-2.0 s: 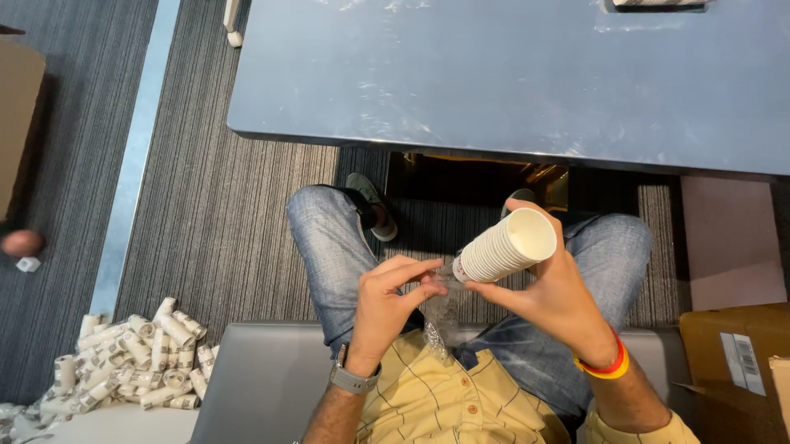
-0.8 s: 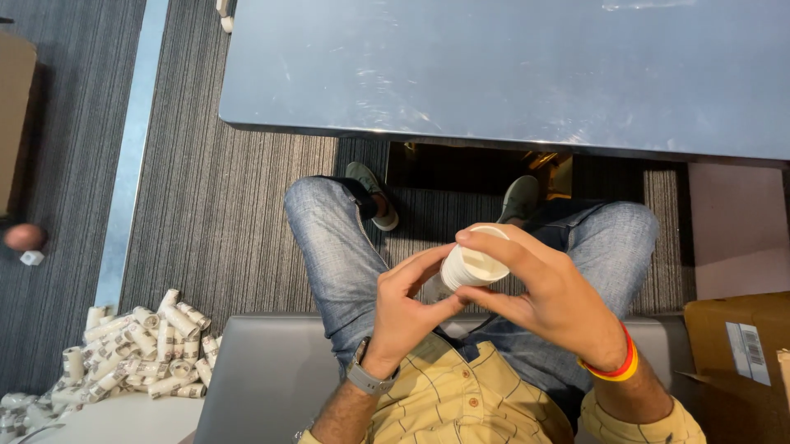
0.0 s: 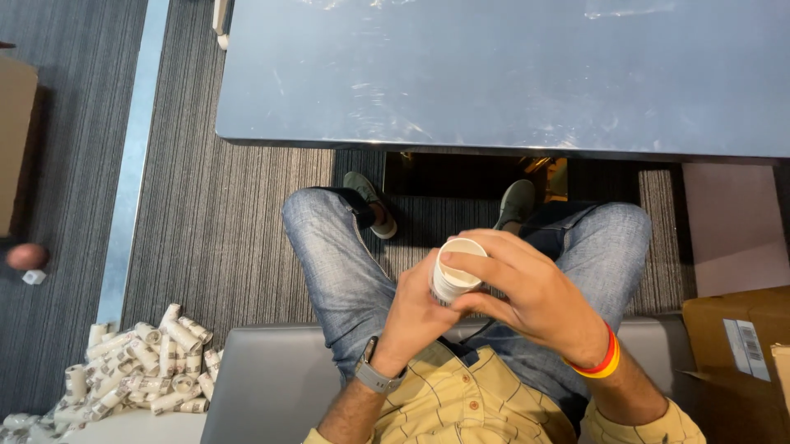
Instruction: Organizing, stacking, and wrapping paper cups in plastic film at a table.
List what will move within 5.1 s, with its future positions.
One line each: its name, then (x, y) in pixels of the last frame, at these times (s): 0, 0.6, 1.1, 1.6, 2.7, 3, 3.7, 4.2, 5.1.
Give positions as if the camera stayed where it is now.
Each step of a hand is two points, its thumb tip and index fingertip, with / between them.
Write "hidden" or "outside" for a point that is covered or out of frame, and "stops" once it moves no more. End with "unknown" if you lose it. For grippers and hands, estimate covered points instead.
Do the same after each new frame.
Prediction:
tall stack of paper cups: (457, 271) (450, 287) (453, 296) (469, 258) (465, 272) (472, 274) (453, 207) (455, 239) (373, 289)
clear plastic sleeve: (444, 291) (446, 293) (453, 297) (469, 261) (469, 273) (474, 274) (455, 213) (457, 244) (373, 289)
left hand: (480, 303)/(467, 258) (483, 291)/(455, 262) (478, 308)/(452, 256) (450, 282)/(451, 263) (461, 284)/(461, 273) (458, 280)/(462, 268) (451, 261)/(461, 258) (449, 285)/(447, 273) (364, 293)/(360, 283)
right hand: (456, 306)/(452, 252) (448, 322)/(455, 290) (481, 294)/(475, 280) (481, 276)/(483, 263) (494, 278)/(490, 267) (497, 273)/(493, 254) (496, 262)/(490, 259) (493, 288)/(492, 278) (378, 294)/(378, 285)

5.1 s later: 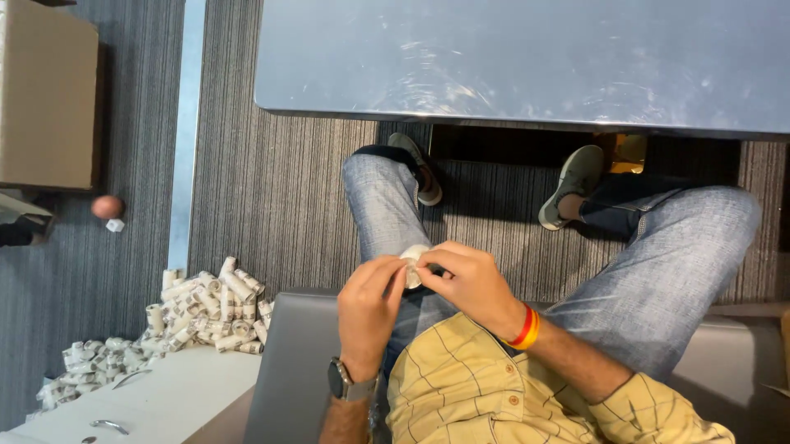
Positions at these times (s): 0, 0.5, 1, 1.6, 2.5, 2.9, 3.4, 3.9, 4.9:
tall stack of paper cups: (415, 265) (406, 267) (404, 263) (464, 174) outside outside outside outside outside
clear plastic sleeve: (415, 265) (406, 267) (404, 263) (464, 177) outside outside outside outside outside
left hand: (405, 268)/(402, 258) (413, 294)/(401, 261) (407, 285)/(397, 267) (439, 235)/(387, 182) (430, 230)/(421, 233) (430, 230)/(421, 235) (430, 227)/(421, 232) (404, 193)/(396, 196) outside
right hand: (420, 270)/(421, 261) (418, 267)/(415, 256) (413, 285)/(403, 263) (457, 214)/(466, 167) outside outside outside outside outside

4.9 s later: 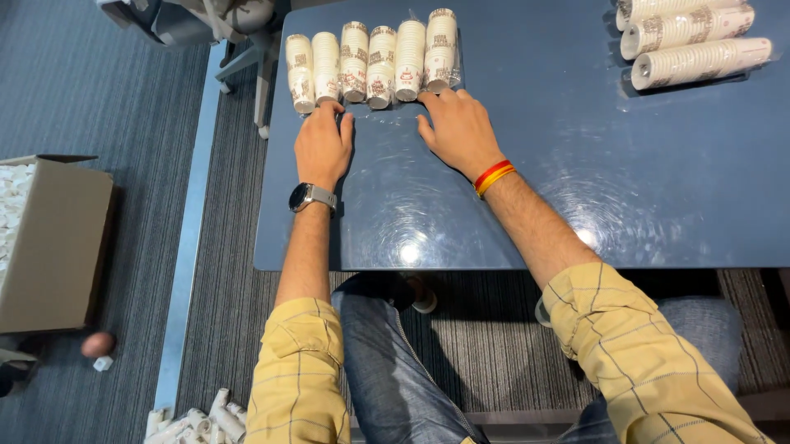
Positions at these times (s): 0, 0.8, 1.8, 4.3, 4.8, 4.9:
clear plastic sleeve: (443, 52) (430, 50) (426, 51) hidden hidden hidden
left hand: (350, 115)/(339, 113) (370, 110)/(290, 57) (362, 102)/(285, 59) unknown
right hand: (420, 119)/(424, 99) (397, 114)/(427, 29) (402, 107)/(430, 30) unknown

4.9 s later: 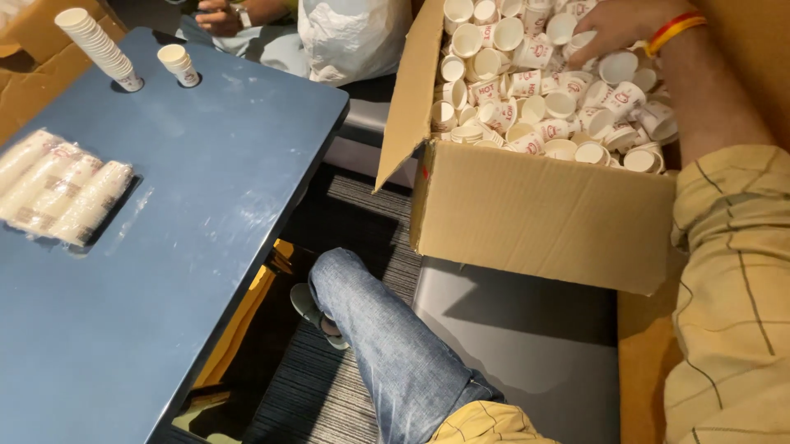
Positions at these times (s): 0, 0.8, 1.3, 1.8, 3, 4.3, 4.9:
short stack of paper cups: hidden (99, 443) outside outside outside outside outside
short stack of paper cups: hidden (149, 435) (96, 375) (119, 337) (119, 337) (120, 344) outside
right hand: (569, 61)/(574, 32) outside (84, 402)/(78, 381) outside outside (127, 365)/(105, 352) outside

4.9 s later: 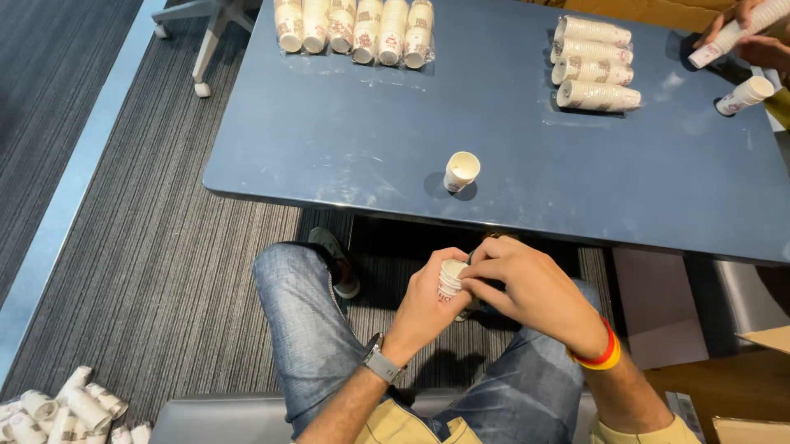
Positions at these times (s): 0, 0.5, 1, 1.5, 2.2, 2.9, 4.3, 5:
short stack of paper cups: (452, 280) (429, 286) (434, 282) (435, 292) (427, 293) (449, 189) hidden hidden
white paper cup: hidden (481, 142) (468, 166) hidden hidden hidden hidden hidden
white paper cup: hidden hidden (437, 273) (486, 146) (459, 163) hidden hidden hidden
white paper cup: hidden hidden hidden hidden (456, 207) (488, 158) hidden hidden
short stack of paper cups: hidden hidden hidden hidden hidden hidden outside (701, 417)
left hand: (472, 290)/(463, 254) (447, 291)/(436, 263) (454, 291)/(431, 241) (460, 296)/(435, 252) (453, 293)/(431, 247) (464, 205)/(449, 160) unknown
right hand: (471, 287)/(466, 278) (491, 158)/(494, 146) (453, 290)/(447, 271) (490, 162)/(497, 156) (472, 229)/(468, 221) (508, 209)/(515, 187) outside outside/(669, 409)

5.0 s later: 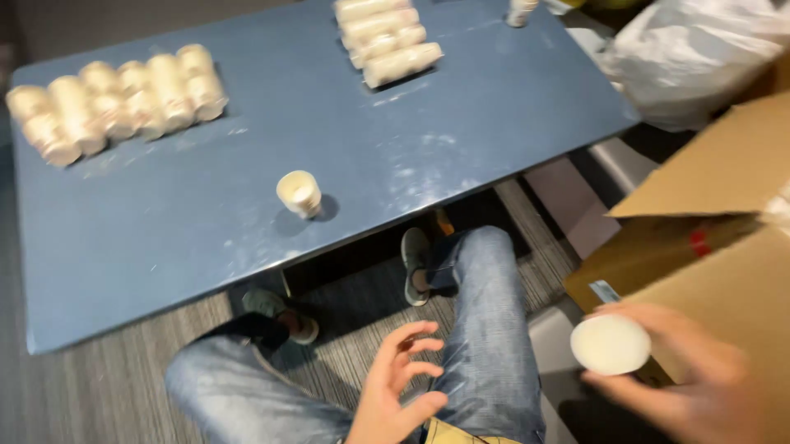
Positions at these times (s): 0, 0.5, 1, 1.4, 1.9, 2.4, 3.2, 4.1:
short stack of paper cups: (610, 344) (349, 380) (337, 373) (335, 355) (336, 338) (330, 312) (320, 318) (312, 315)
white paper cup: hidden (347, 372) (308, 210) (291, 194) (295, 205) (308, 206) hidden hidden
white paper cup: hidden hidden hidden hidden hidden hidden (306, 189) (287, 205)
left hand: (440, 391)/(421, 325) (360, 386)/(358, 342) (341, 379)/(340, 335) (341, 364)/(341, 324) (342, 345)/(346, 307) (336, 320)/(335, 283) (323, 320)/(318, 297) (314, 314)/(313, 288)
right hand: (580, 403)/(584, 348) (375, 391)/(360, 374) (339, 224)/(330, 215) (332, 212)/(306, 199) (333, 221)/(308, 206) (332, 245)/(316, 226) (330, 207)/(318, 195) (320, 268)/(314, 257)

